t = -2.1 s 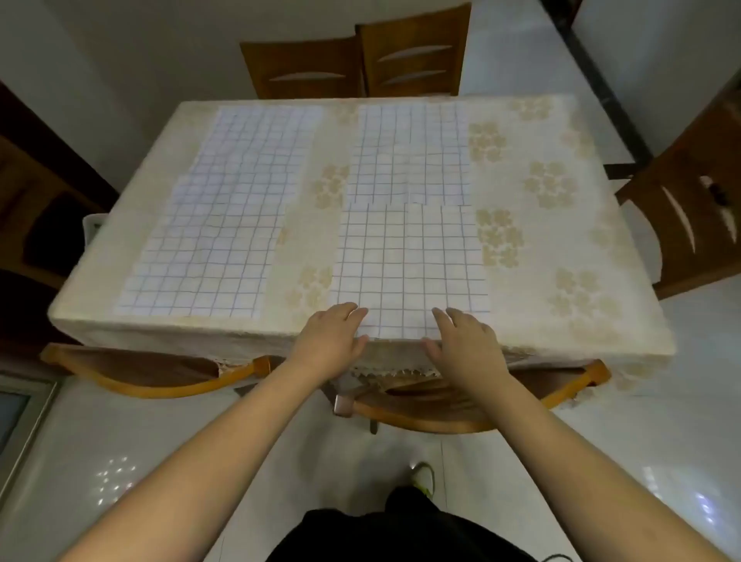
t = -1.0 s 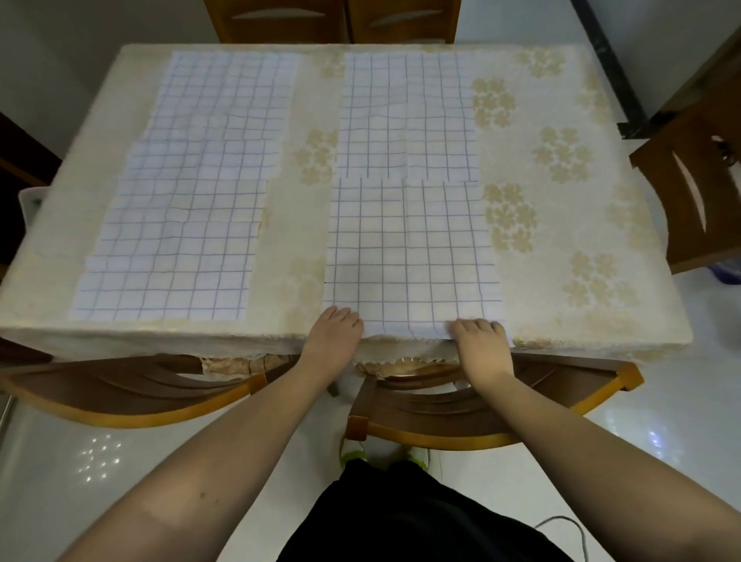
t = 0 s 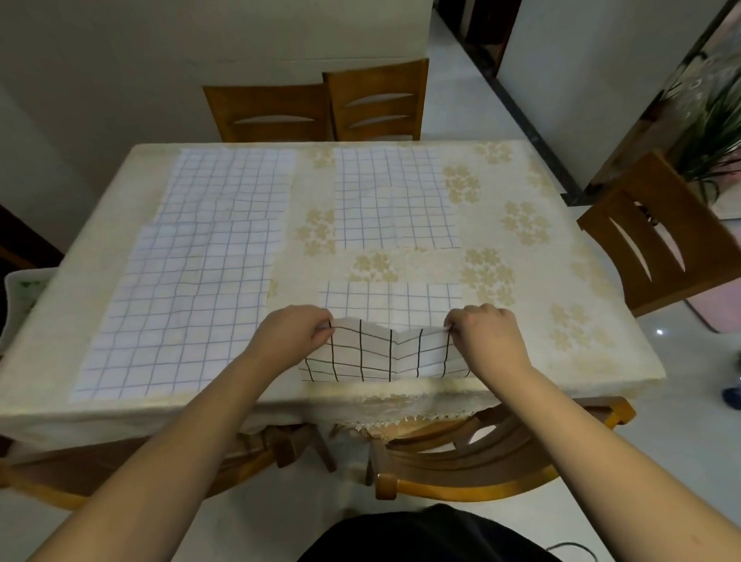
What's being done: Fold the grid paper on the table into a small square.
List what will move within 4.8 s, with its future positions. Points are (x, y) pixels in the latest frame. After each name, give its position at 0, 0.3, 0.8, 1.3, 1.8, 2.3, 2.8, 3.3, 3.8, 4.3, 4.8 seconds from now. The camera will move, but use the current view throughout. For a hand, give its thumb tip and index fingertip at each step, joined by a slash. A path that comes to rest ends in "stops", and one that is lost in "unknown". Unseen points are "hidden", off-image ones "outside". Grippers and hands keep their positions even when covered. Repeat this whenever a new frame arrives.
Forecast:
white grid paper: (390, 336) (391, 328) (392, 320) (392, 317) (394, 323) (391, 319) (388, 322) (385, 324) (395, 323) (416, 318) (411, 298)
left hand: (332, 324)/(327, 328) (335, 297)/(331, 298) (345, 273)/(342, 255) (386, 361)/(379, 334) (359, 369)/(346, 332) (345, 357)/(342, 336) (370, 367)/(369, 360) (375, 369)/(375, 371) (375, 360)/(371, 356) (382, 341)/(359, 332) (367, 301)/(361, 291)
right hand: (462, 325)/(450, 322) (460, 305)/(448, 298) (436, 294)/(428, 263) (397, 343)/(395, 321) (452, 327)/(457, 305) (431, 320)/(430, 306) (402, 290)/(398, 287) (391, 281)/(399, 284) (402, 281)/(416, 287) (444, 283)/(443, 278) (451, 275)/(449, 267)

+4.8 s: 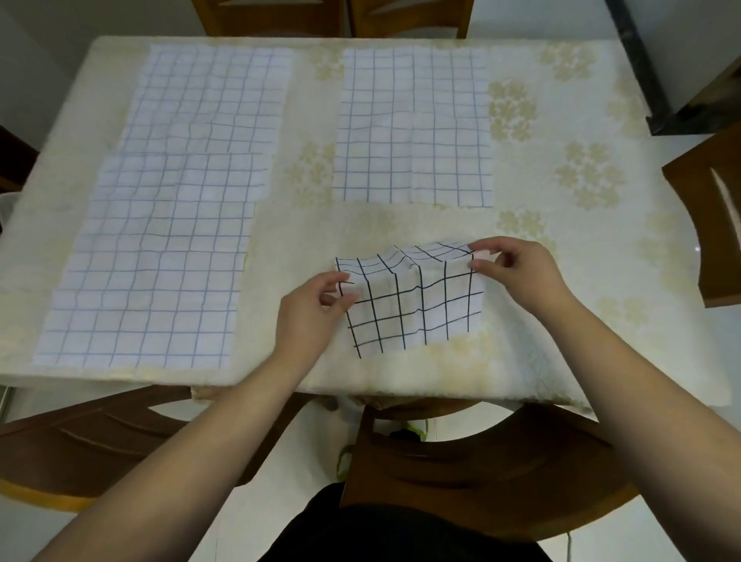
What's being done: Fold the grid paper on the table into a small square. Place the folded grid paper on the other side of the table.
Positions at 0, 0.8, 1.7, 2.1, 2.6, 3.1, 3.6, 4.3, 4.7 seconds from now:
white grid paper: (411, 292) (392, 342) (378, 334) (407, 330) (416, 331) (414, 333) (422, 341) (401, 362) (421, 419)
left hand: (352, 292)/(347, 276) (319, 286)/(313, 286) (322, 345)/(318, 343) (383, 328)/(380, 324) (383, 309)/(383, 300) (390, 293)/(384, 284) (407, 299)/(417, 284) (342, 359)/(342, 329) (365, 381)/(368, 389)
right hand: (470, 262)/(469, 251) (471, 299)/(474, 301) (426, 324)/(418, 318) (441, 322)/(431, 316) (470, 324)/(463, 312) (468, 332)/(471, 314) (453, 340)/(470, 314) (439, 374)/(446, 359) (470, 440)/(468, 414)

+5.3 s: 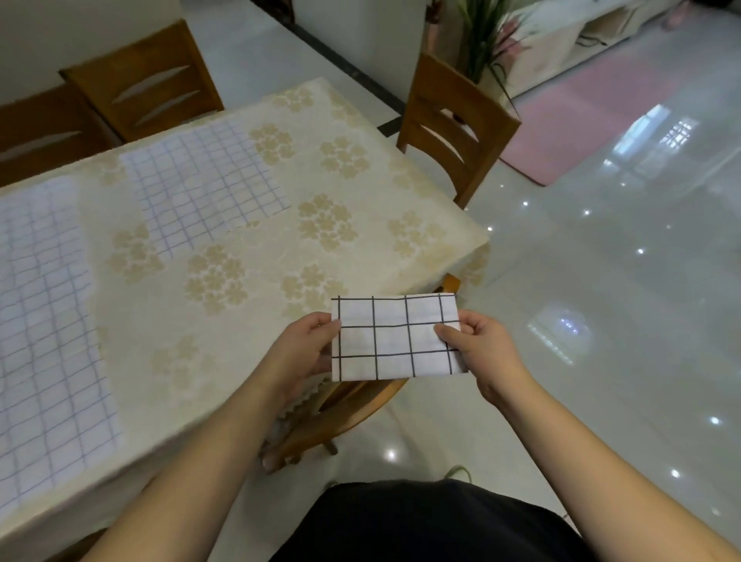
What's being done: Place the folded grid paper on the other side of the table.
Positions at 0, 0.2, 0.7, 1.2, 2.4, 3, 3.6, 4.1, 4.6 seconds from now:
white grid paper: (396, 337) (468, 333) (586, 315) (582, 257) (618, 120) (582, 81) (529, 41) (498, 15) (466, 2)
left hand: (337, 322)/(348, 327) (409, 317)/(415, 323) (529, 295)/(533, 299) (535, 236)/(537, 242) (583, 110)/(589, 112) (549, 77)/(553, 80) (500, 44)/(498, 50) (476, 19)/(477, 23) (448, 5)/(452, 9)
right hand: (437, 329)/(436, 321) (512, 328)/(509, 324) (641, 315)/(631, 307) (631, 259)/(633, 263) (650, 114)/(646, 117) (610, 74)/(608, 78) (550, 27)/(551, 29) (510, 3)/(512, 5) outside

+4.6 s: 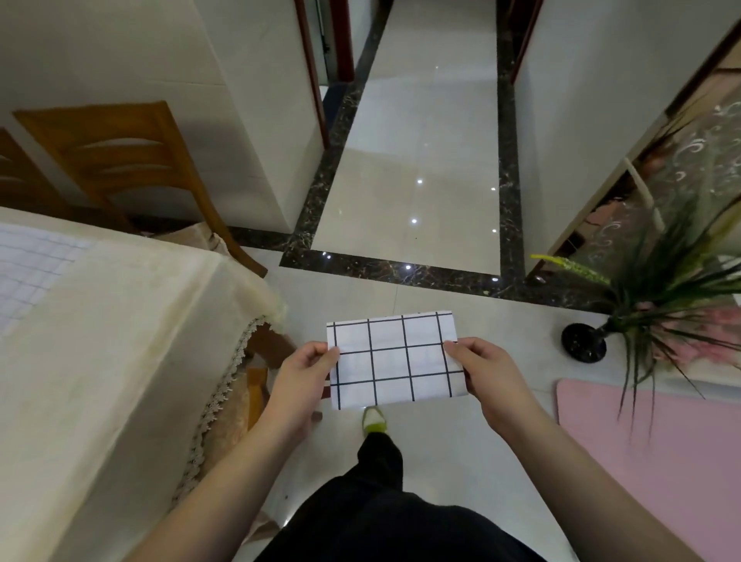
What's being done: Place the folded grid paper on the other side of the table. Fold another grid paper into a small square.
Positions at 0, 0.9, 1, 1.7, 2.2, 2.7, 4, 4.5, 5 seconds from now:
white grid paper: (394, 359) (318, 213) (309, 205) (240, 184) (155, 218) (133, 264) (147, 275) stops
left hand: (339, 345)/(345, 355) (268, 209)/(276, 213) (261, 201)/(270, 205) (208, 197)/(214, 195) (128, 241)/(138, 244) (135, 281)/(138, 282) (150, 261)/(143, 290) (158, 262)/(121, 296) (108, 272)/(92, 285)
right hand: (444, 343)/(440, 351) (346, 183)/(344, 187) (335, 172)/(334, 177) (246, 149)/(247, 155) (143, 180)/(144, 186) (103, 235)/(101, 240) (134, 255)/(117, 282) (98, 245)/(79, 261) (100, 236)/(84, 241)

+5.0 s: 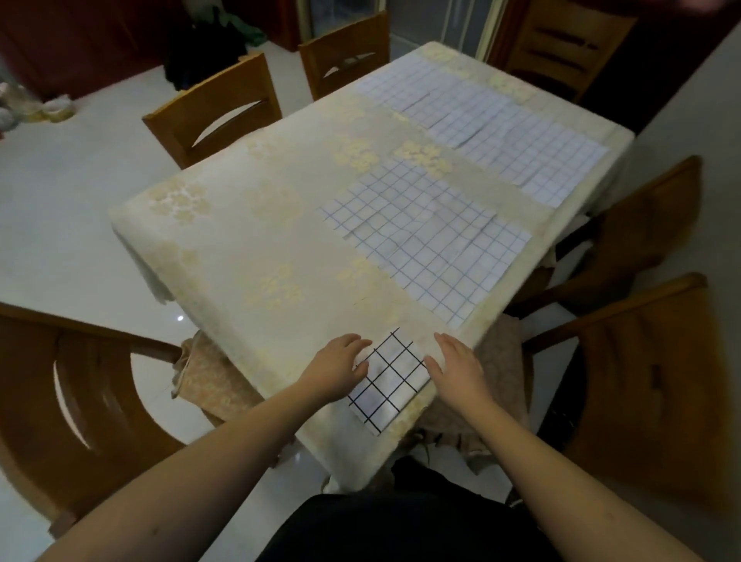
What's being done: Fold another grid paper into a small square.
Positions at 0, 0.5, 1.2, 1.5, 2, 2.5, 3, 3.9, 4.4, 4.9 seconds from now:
white grid paper: (425, 234) (425, 234) (425, 234) (429, 234) (411, 238) (380, 263) (362, 292) (340, 312) stops
left hand: (368, 357)/(369, 336) (400, 307)/(405, 292) (402, 289)/(394, 263) (397, 287)/(389, 266) (382, 303)/(376, 266) (339, 296)/(343, 293) (280, 320)/(286, 322) (263, 294)/(267, 305) (257, 293)/(248, 303) (271, 350)/(255, 342)
right hand: (428, 355)/(437, 333) (451, 330)/(460, 308) (448, 310)/(462, 274) (460, 324)/(456, 310) (431, 288)/(435, 295) (402, 340)/(401, 293) (454, 342)/(452, 336) (406, 281)/(408, 288) (416, 284)/(420, 279) (416, 330)/(423, 318)

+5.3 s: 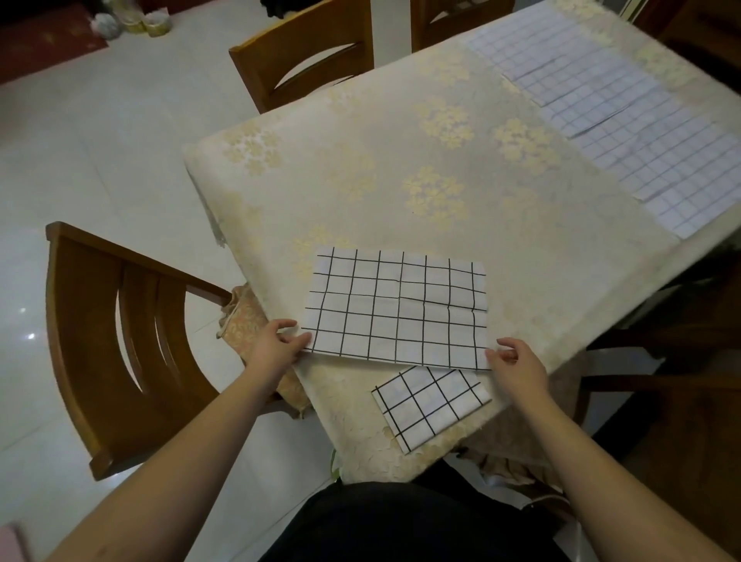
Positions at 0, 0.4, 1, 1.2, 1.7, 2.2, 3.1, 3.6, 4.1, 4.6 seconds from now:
white grid paper: (398, 308) (401, 305) (401, 305) (404, 304) (402, 306) (398, 306) (390, 311) (389, 283) (390, 288) (364, 263)
left hand: (311, 333)/(296, 324) (319, 336)/(299, 321) (312, 336)/(297, 325) (313, 323)/(305, 315) (314, 322)/(316, 316) (363, 354)/(368, 362) (362, 349)/(360, 356) (352, 296)/(340, 288) (336, 288)/(340, 294) (332, 220)/(339, 229)
right hand: (486, 350)/(495, 343) (404, 337)/(406, 306) (425, 310)/(427, 283) (421, 306)/(426, 281) (394, 342)/(399, 312) (412, 304)/(414, 283) (391, 258)/(411, 260) (416, 219)/(425, 233) (438, 249)/(436, 244) (430, 234)/(405, 254)

